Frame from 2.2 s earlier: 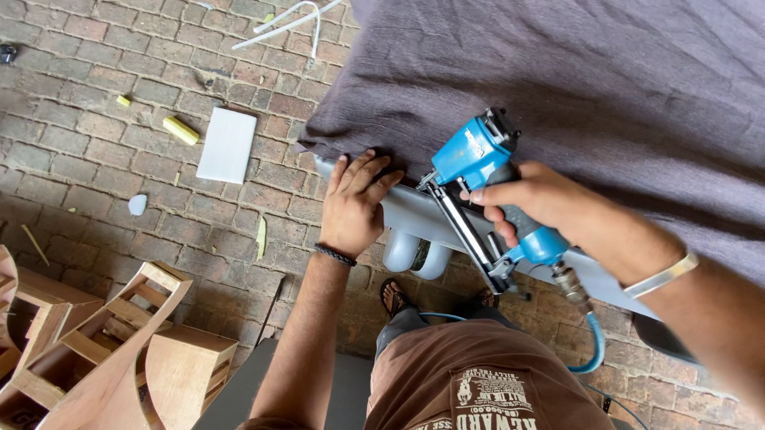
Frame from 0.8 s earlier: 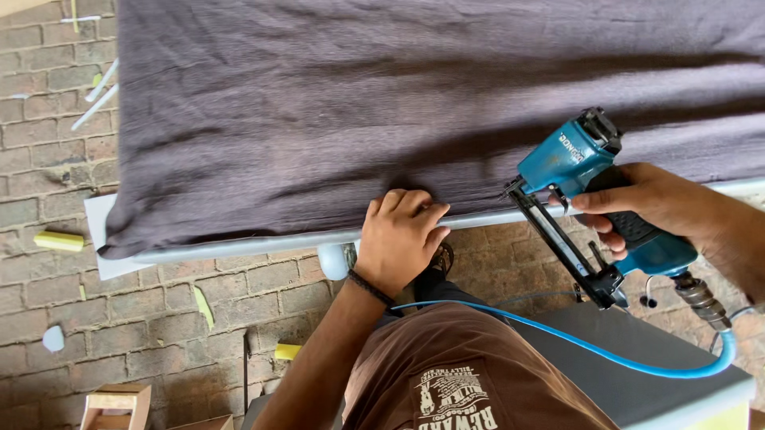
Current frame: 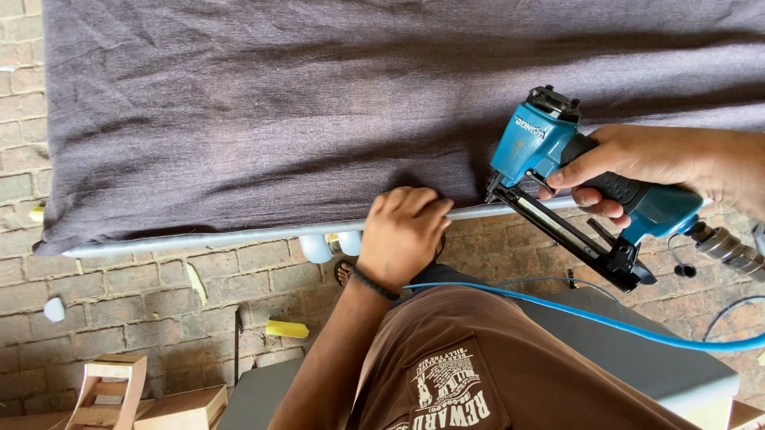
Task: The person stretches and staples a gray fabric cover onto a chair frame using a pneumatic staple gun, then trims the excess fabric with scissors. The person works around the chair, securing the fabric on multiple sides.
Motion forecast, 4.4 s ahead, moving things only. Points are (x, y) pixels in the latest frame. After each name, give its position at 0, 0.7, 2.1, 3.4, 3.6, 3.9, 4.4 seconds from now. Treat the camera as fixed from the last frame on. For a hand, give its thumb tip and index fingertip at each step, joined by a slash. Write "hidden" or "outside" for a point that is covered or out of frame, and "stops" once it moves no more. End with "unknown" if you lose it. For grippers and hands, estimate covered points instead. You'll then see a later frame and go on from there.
blue pneumatic staple gun with hose: (576, 177) (517, 187) (672, 168) (749, 194) (727, 198) (710, 198) (758, 173)
gray fabric cover: (382, 107) (386, 111) (382, 104) (510, 106) (518, 109) (509, 118) (507, 103)
left hand: (447, 220)/(446, 202) (357, 230)/(338, 213) (396, 244)/(400, 233) (584, 232)/(575, 211) (569, 239)/(567, 218) (523, 225)/(531, 215) (519, 220)/(529, 210)
right hand: (546, 189)/(558, 203) (500, 193)/(508, 204) (640, 188)/(657, 188) (718, 206)/(732, 213) (713, 206)/(723, 217) (688, 208)/(707, 218) (734, 191)/(743, 198)

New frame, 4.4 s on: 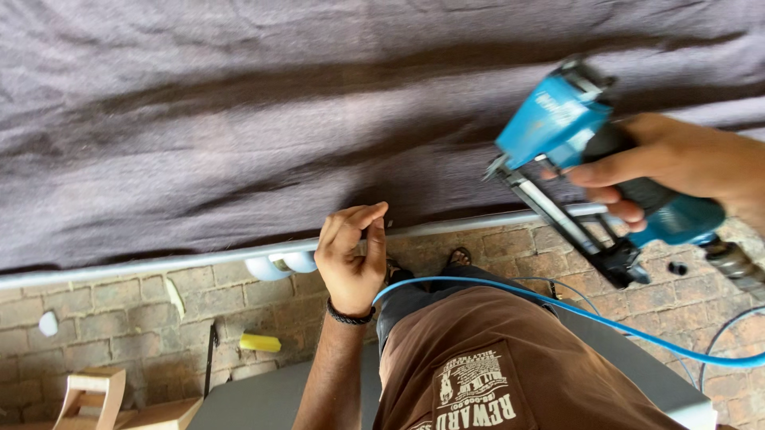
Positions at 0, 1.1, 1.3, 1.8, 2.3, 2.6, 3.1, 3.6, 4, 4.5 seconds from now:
blue pneumatic staple gun with hose: (592, 167) (655, 179) (647, 182) (619, 182) outside outside outside outside outside (736, 159)
gray fabric cover: (347, 113) (427, 124) (425, 129) (430, 108) (430, 108) (485, 80) (558, 83) (602, 76) (619, 88) (619, 88)
left hand: (376, 219)/(379, 210) (528, 234)/(527, 207) (511, 223)/(509, 208) (451, 215)/(455, 204) (582, 213)/(588, 200) (631, 212)/(626, 190) (664, 219)/(694, 184) (649, 216)/(639, 198) (574, 203)/(576, 199) (535, 206)/(539, 195)
right hand: (570, 185)/(587, 192) (629, 194)/(666, 199) (627, 187)/(665, 197) (595, 196)/(637, 199) outside outside outside outside (746, 162)/(725, 182) (722, 171)/(736, 185)

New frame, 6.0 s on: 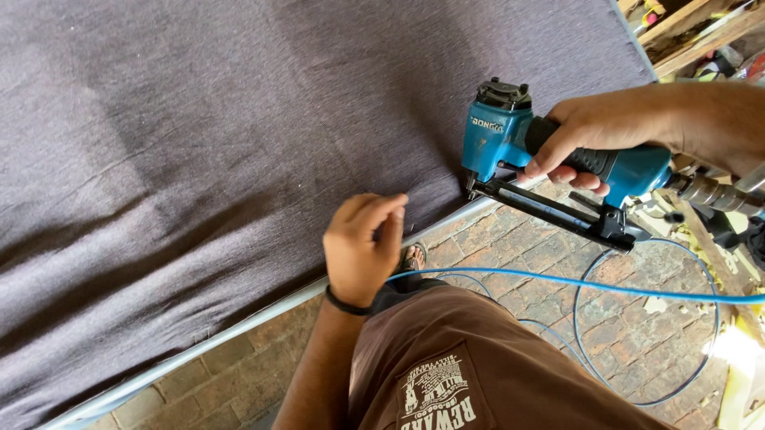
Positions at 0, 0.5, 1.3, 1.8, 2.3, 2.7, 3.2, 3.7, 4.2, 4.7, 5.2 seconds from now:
blue pneumatic staple gun with hose: (547, 158) (537, 163) (641, 180) (600, 152) (571, 158) (557, 159) (631, 141) (606, 204) (602, 196) (614, 177) (679, 61)
gray fabric cover: (251, 149) (251, 149) (275, 122) (237, 169) outside stops
left hand: (400, 205)/(402, 197) (370, 202)/(372, 191) (503, 219)/(504, 199) (498, 212)/(498, 192) (436, 207)/(436, 203) (435, 208)/(435, 202) (482, 239)/(470, 196) (500, 221)/(511, 148) (504, 216)/(517, 144) (525, 199)/(502, 142) (556, 152)/(493, 137)
right hand: (530, 178)/(549, 182) (519, 177)/(545, 181) (624, 191)/(650, 204) (581, 162)/(611, 171) (553, 167)/(570, 176) (539, 181)/(559, 183) (621, 151)/(597, 133) (608, 209)/(576, 193) (591, 208)/(579, 201) (596, 190)/(591, 196) (673, 75)/(658, 76)

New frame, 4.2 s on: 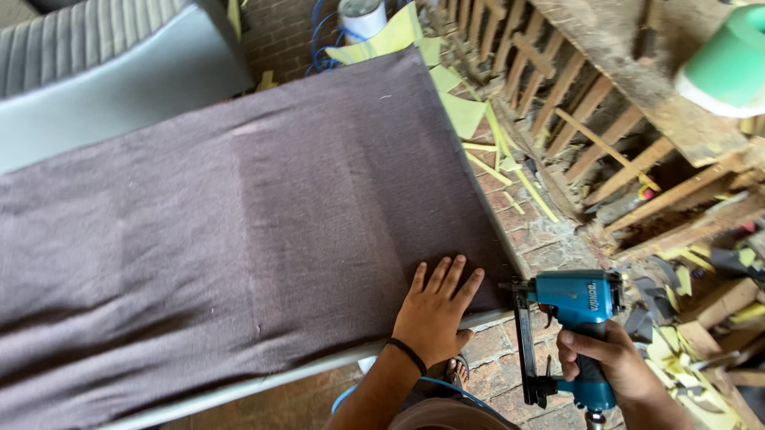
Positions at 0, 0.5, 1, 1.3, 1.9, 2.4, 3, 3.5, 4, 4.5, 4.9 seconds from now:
blue pneumatic staple gun with hose: (574, 328) (586, 309) (638, 216) (642, 204) (578, 339) (444, 398) outside (120, 407) outside outside outside
left hand: (471, 334)/(478, 272) (477, 322)/(464, 269) (509, 283)/(456, 265) (546, 325)/(509, 291) outside outside outside outside outside outside outside
right hand: (560, 339)/(555, 330) (566, 322)/(565, 326) (623, 225)/(616, 224) (641, 219)/(589, 209) (559, 332)/(544, 328) (447, 387)/(444, 381) outside/(210, 424) (181, 407)/(192, 395) outside outside (31, 414)/(10, 380)

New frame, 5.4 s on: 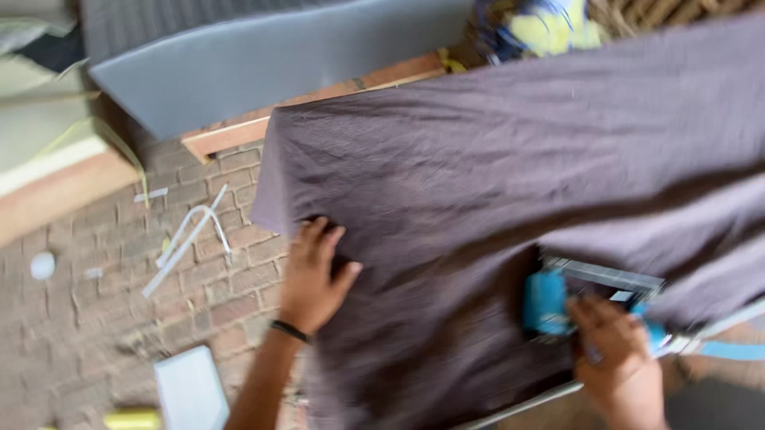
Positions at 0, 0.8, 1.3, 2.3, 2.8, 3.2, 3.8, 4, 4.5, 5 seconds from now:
blue pneumatic staple gun with hose: (583, 301) (650, 282) stops
gray fabric cover: (502, 209) (502, 209) (579, 241) (580, 197) (536, 176) (513, 261) (456, 259) (484, 275) (537, 294) (760, 414)
left hand: (358, 261)/(340, 222) (377, 183)/(387, 161) (410, 96)/(413, 114) (435, 118)/(433, 130) (338, 151)/(357, 114) (347, 163)/(350, 155) (330, 78)/(335, 75) (345, 110)/(344, 105) (363, 155)/(365, 152) (363, 118)/(368, 121)
right hand: (578, 344)/(573, 303) (393, 250)/(438, 223) (372, 204)/(434, 191) (365, 129)/(376, 128) (378, 326)/(399, 353) outside outside/(339, 415) outside (398, 282)/(429, 283) (480, 116)/(534, 92)

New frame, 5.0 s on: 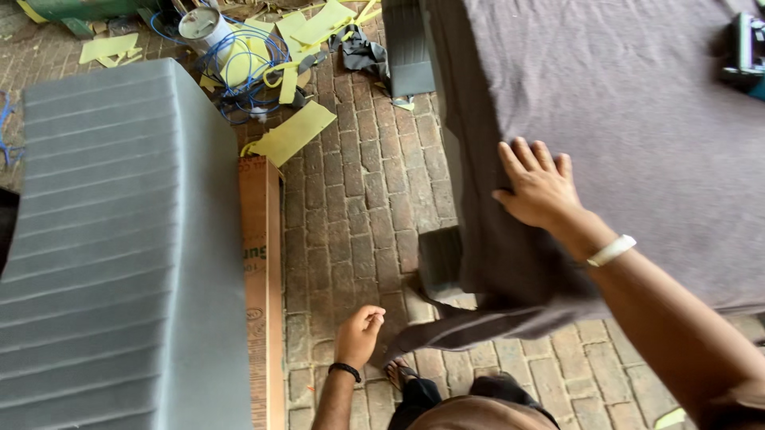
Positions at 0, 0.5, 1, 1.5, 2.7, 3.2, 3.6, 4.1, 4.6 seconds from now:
left hand: (381, 315)/(381, 310) (390, 250)/(392, 246) (340, 176)/(344, 176) (347, 121)/(352, 123) outside/(345, 1) outside outside outside outside
right hand: (492, 194)/(498, 144) (527, 182)/(536, 122) (506, 130)/(521, 76) (515, 178)/(548, 145) outside outside outside outside outside

